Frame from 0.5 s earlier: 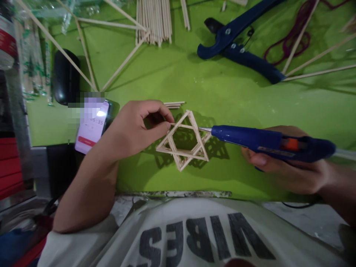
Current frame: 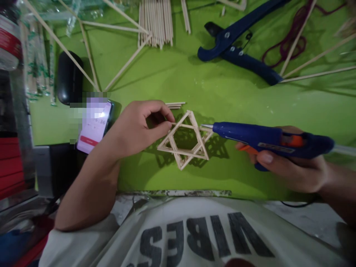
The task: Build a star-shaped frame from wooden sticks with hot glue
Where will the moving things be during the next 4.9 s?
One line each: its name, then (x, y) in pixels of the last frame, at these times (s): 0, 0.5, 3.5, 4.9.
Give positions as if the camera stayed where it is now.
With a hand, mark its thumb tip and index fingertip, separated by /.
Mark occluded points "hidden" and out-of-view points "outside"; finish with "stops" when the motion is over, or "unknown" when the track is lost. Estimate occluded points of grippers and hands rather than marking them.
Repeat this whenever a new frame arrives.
blue hot glue gun: (270, 142) (287, 142) (271, 136) (323, 127)
wooden stick star frame: (185, 139) (183, 134) (181, 123) (192, 120)
left hand: (172, 124)/(172, 125) (170, 122)/(169, 121) (166, 109)/(163, 112) (157, 110)/(159, 106)
right hand: (246, 154)/(244, 155) (265, 157)/(257, 157) (259, 148)/(246, 151) (298, 140)/(262, 132)

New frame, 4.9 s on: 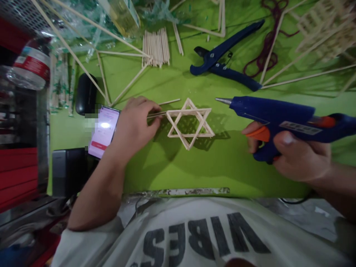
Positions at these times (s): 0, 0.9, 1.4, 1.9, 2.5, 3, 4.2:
blue hot glue gun: (286, 121) (274, 119) (272, 118) (266, 120) (257, 125) stops
left hand: (158, 117)/(160, 113) (175, 142)/(173, 111) (175, 142)/(174, 113) (175, 138)/(168, 118) (173, 137)/(161, 117) (176, 138)/(163, 118) (176, 139)/(164, 118)
right hand: (270, 133)/(245, 129) (260, 129)/(240, 131) (257, 129)/(240, 134) (256, 128)/(235, 129) (242, 134)/(233, 141) (246, 133)/(238, 147) (241, 133)/(241, 146)

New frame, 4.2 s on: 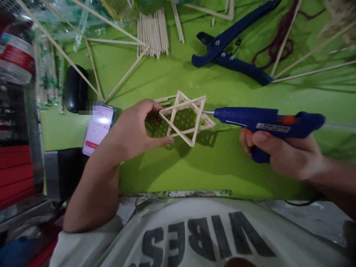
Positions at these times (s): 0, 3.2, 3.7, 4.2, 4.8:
blue hot glue gun: (266, 124) hidden hidden (254, 142) (254, 142)
left hand: (176, 139)/(163, 115) (170, 137)/(159, 112) stops

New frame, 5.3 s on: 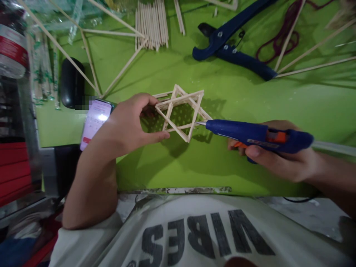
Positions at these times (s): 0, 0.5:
blue hot glue gun: (280, 126) (328, 101)

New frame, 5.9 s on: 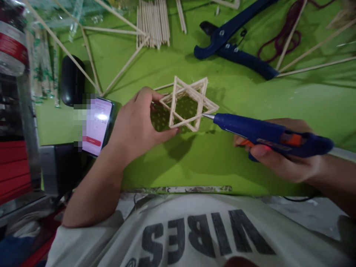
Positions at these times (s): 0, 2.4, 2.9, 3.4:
left hand: (172, 130)/(162, 103) (188, 132)/(163, 114) (190, 133)/(162, 115) (194, 134)/(163, 114)

